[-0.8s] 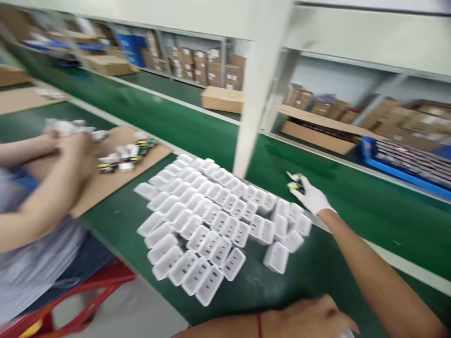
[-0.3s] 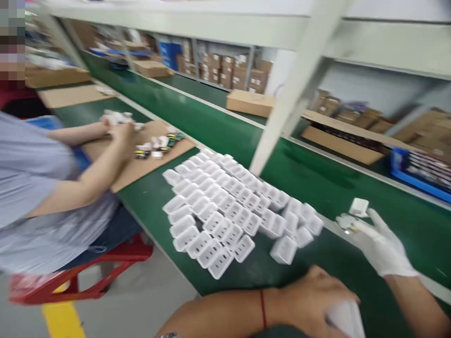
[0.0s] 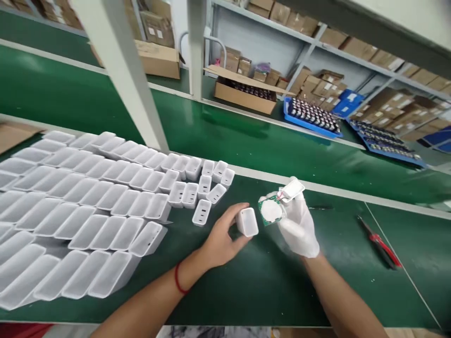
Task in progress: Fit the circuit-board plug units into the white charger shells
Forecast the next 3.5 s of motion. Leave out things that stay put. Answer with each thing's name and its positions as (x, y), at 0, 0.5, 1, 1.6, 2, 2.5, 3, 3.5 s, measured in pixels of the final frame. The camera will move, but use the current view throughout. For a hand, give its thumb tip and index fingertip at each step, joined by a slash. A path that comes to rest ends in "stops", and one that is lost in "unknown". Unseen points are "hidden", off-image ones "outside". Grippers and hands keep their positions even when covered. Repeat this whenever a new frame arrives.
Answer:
circuit-board plug unit: (279, 203) (271, 219) (260, 220) (259, 220) (259, 220) (254, 217) (255, 219) (246, 212)
white charger shell: (247, 222) (247, 223) (246, 225) (245, 225) (244, 225) (246, 227) (252, 230) (248, 225)
left hand: (250, 233)/(249, 205) (250, 235)/(251, 207) (249, 235)/(252, 208) (249, 235)/(252, 208) (247, 235)/(252, 209) (250, 236)/(249, 210) (246, 227)/(253, 208) (241, 216)/(245, 208)
right hand: (283, 218)/(288, 182) (274, 242)/(291, 189) (261, 242)/(279, 193) (261, 242)/(275, 193) (258, 240)/(274, 195) (252, 223)/(239, 206) (254, 227)/(251, 232) (257, 219)/(239, 205)

